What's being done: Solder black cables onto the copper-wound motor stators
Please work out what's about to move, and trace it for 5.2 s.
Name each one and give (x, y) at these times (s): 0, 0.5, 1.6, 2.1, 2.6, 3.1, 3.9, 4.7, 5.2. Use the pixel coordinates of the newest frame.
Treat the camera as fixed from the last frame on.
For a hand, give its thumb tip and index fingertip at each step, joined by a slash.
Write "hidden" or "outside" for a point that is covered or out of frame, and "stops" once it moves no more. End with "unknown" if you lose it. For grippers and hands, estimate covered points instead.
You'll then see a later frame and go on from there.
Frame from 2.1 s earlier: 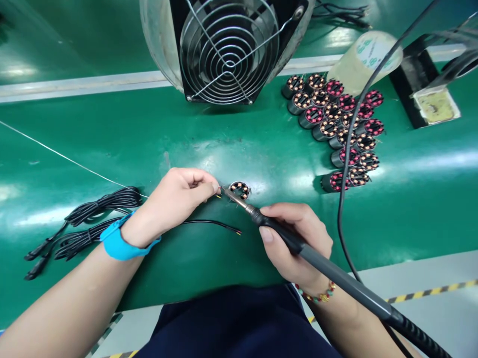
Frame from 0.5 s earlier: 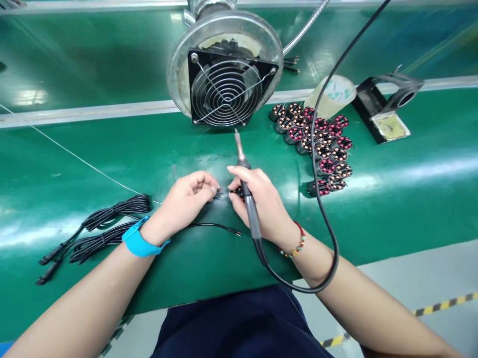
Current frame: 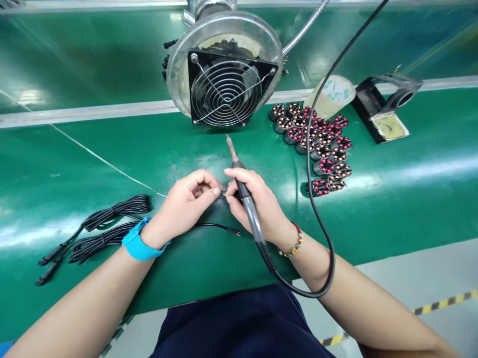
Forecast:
soldering iron: (249, 207) (260, 205) (303, 245) (312, 255) (309, 252) (296, 237) (252, 205) (316, 187) (311, 168)
bundled black cable: (116, 211) (115, 210) (113, 211) (111, 210) (109, 210) (111, 209) (115, 212) (140, 210) (140, 210)
bunch of black cables: (169, 58) (169, 58) (169, 58) (169, 58) (169, 58) (169, 58) (169, 58) (169, 58) (70, 56)
thin silver solder wire: (90, 152) (90, 152) (90, 152) (90, 152) (90, 152) (90, 152) (90, 152) (51, 65) (78, 46)
left hand: (220, 189)/(218, 193) (216, 194)/(219, 200) (214, 199)/(217, 203) (214, 197)/(217, 202) (214, 197)/(217, 202) (215, 195)/(217, 202) (217, 189)/(219, 195) outside (143, 68)/(135, 60)
right hand: (230, 194)/(220, 174) (236, 192)/(231, 167) (257, 214)/(256, 196) (259, 227)/(258, 220) (259, 225)/(257, 219) (252, 214)/(251, 194) (238, 191)/(226, 171) (275, 170)/(289, 144) (284, 154)/(292, 136)

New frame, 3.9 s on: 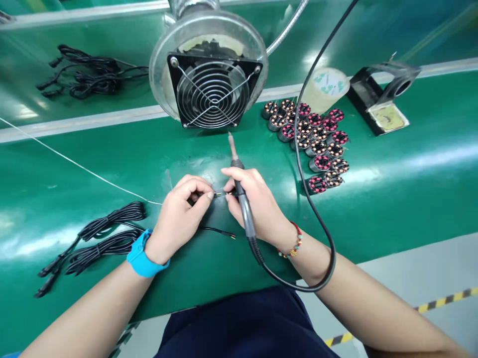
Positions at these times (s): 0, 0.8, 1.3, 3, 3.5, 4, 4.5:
soldering iron: (245, 207) (305, 188) (303, 167) (304, 174) (295, 215) (251, 212) (248, 213)
bundled black cable: (113, 220) (138, 216) (138, 216) (138, 216) (116, 220) stops
bunch of black cables: (90, 76) (90, 76) (64, 73) outside outside stops
thin silver solder wire: (78, 166) (34, 88) (65, 70) (37, 88) (128, 182) stops
left hand: (210, 192)/(212, 198) outside (132, 75)/(125, 67) outside (239, 199)/(244, 207) (209, 193)/(209, 201) (212, 197)/(214, 202)
right hand: (231, 194)/(217, 174) (264, 171)/(276, 144) (275, 153)/(282, 134) (267, 172)/(279, 149) (253, 195)/(261, 166) (235, 196)/(221, 177) (230, 200)/(217, 183)

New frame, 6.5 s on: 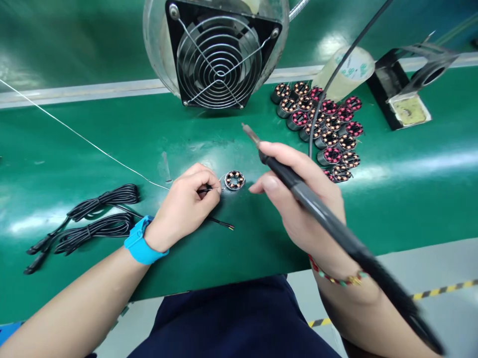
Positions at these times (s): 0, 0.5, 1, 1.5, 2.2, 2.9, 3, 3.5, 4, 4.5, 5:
soldering iron: (314, 204) (322, 250) (317, 248) (303, 230) (252, 200) (290, 199) (258, 199) (247, 204) (252, 200) (252, 201) (259, 198)
left hand: (215, 188)/(220, 194) (215, 189)/(220, 195) (214, 189)/(220, 194) (214, 188)/(219, 194) (214, 191)/(214, 183) (215, 182)/(213, 189) (214, 180)/(211, 188) (224, 181)/(219, 188) stops
right hand: (263, 178)/(258, 150) (265, 219)/(262, 212) (264, 219)/(261, 212) (253, 205)/(249, 178) (238, 183)/(220, 164) (246, 177)/(238, 148) (237, 189)/(224, 160) (230, 191)/(216, 168) (234, 184)/(223, 163) (232, 184)/(221, 164) (241, 182)/(226, 162)

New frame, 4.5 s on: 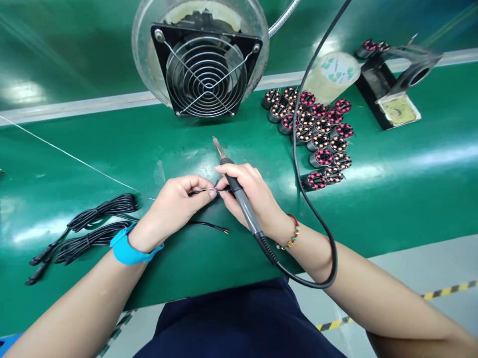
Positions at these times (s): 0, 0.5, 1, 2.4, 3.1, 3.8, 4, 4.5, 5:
soldering iron: (245, 206) (251, 203) (240, 209) (242, 204) (265, 188) (327, 199) (286, 207) (253, 203) (251, 210)
copper-wound stator: (227, 189) (228, 190) (227, 189) (226, 181) (221, 153) stops
red-wound stator: (314, 181) (314, 181) (314, 181) (314, 181) (314, 181) (313, 180) (265, 189) (236, 191) (234, 195)
bundled black cable: (103, 211) (104, 212) (104, 211) (95, 219) (76, 154) (96, 151) stops
thin silver solder wire: (73, 157) (73, 157) (73, 157) outside outside outside (47, 142) (39, 126) (73, 107)
left hand: (218, 191)/(215, 196) (219, 189)/(216, 195) (211, 186)/(206, 197) (128, 146)/(144, 155) (94, 157)/(97, 153) (218, 218)/(216, 227) (223, 197)/(219, 210) (228, 193)/(224, 199) (218, 188)/(223, 196)
right hand: (225, 190)/(213, 172) (234, 188)/(218, 169) (227, 195)/(210, 178) (229, 191)/(217, 168) (241, 172)/(241, 149) (319, 184)/(307, 172) (278, 193)/(262, 176) (244, 200)/(230, 180) (236, 202)/(227, 182)

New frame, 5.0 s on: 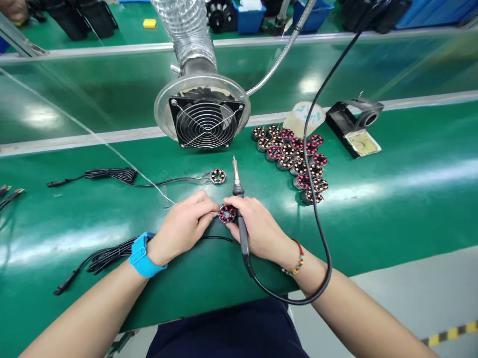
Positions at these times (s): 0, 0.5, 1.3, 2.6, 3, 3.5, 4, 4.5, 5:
soldering iron: (242, 228) (243, 232) (246, 225) (242, 228) (253, 219) (264, 220) (267, 224) (265, 226) (269, 222)
red-wound stator: (228, 214) (229, 214) (231, 211) (226, 214) (235, 206) stops
thin silver solder wire: (105, 144) (119, 139) (121, 133) (94, 167) (115, 179) stops
left hand: (213, 208)/(218, 215) (220, 218)/(224, 220) (219, 215)/(216, 218) (214, 204)/(210, 215) (217, 229)/(216, 228) (217, 219)/(214, 224) (219, 209)/(218, 216) (227, 215)/(225, 224) (218, 213)/(217, 219)
right hand: (229, 221)/(222, 202) (230, 221)/(221, 202) (228, 216)/(230, 194) (227, 219)/(222, 200) (245, 212)/(234, 190) (238, 211)/(245, 188) (237, 214)/(244, 191) (235, 218)/(243, 194) (245, 204)/(242, 184)

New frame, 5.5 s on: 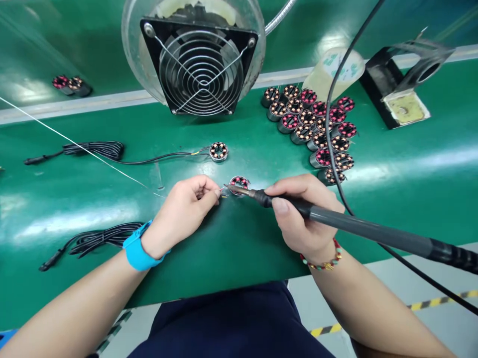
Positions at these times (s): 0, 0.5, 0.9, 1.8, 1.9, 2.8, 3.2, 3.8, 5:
soldering iron: (340, 221) (332, 218) (332, 219) (252, 203) (252, 202) (255, 208) (259, 205) (259, 207) (338, 227)
red-wound stator: (239, 185) (239, 185) (239, 185) (229, 189) (229, 188) (238, 195) (241, 195) (241, 193) (239, 191)
bundled black cable: (102, 238) (105, 236) (105, 236) (99, 239) (97, 239) (89, 245) (89, 244) (95, 242) (107, 238)
right hand: (272, 195)/(263, 198) (270, 194)/(265, 198) (270, 194)/(265, 199) (231, 185)/(218, 171) (233, 187)/(220, 169) (232, 193)/(223, 176) (231, 194)/(228, 170) (238, 194)/(225, 174) (277, 204)/(264, 206)

